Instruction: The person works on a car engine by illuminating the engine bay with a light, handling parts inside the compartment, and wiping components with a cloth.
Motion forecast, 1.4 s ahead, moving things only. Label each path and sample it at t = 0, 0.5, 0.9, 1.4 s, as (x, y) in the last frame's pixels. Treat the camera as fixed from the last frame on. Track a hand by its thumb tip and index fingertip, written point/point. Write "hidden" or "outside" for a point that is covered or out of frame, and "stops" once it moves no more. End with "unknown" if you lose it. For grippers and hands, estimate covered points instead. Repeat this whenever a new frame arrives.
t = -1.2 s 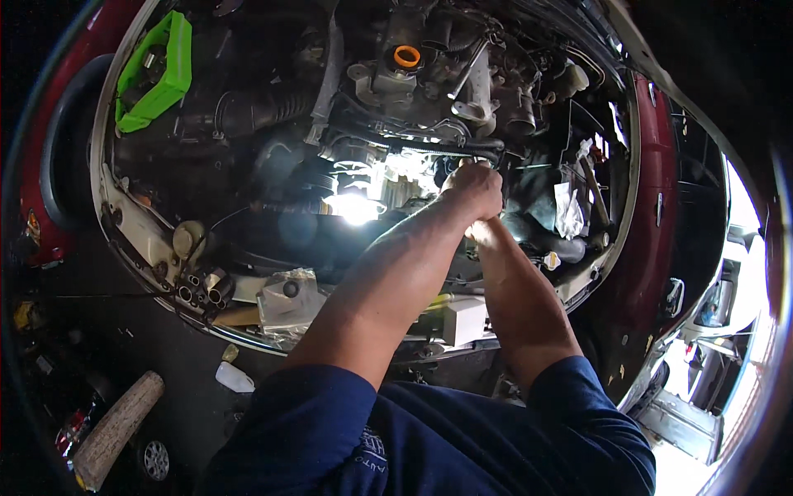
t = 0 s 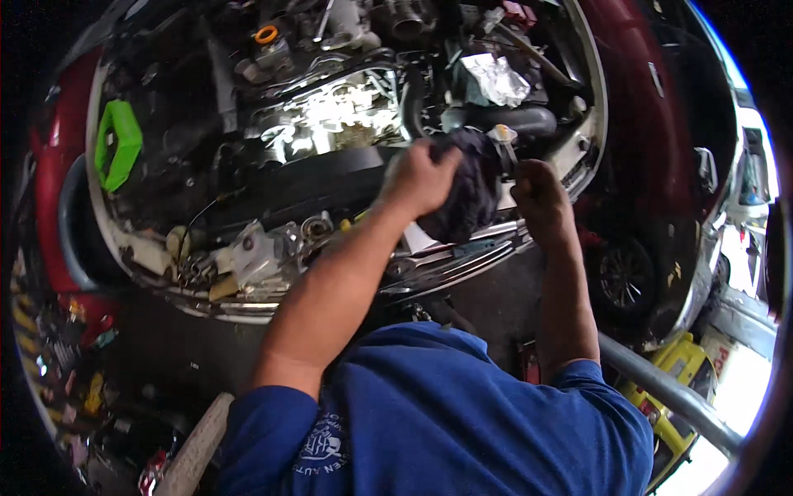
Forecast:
orange-handled screwdriver: (518, 171) (467, 196) (473, 200) (473, 200)
left hand: (456, 154)/(435, 148) (365, 313)/(350, 285) (252, 310)/(236, 300) (225, 299)/(215, 288)
right hand: (515, 190)/(518, 168) (480, 204)/(475, 183) (491, 238)/(493, 214) (436, 291)/(433, 267)

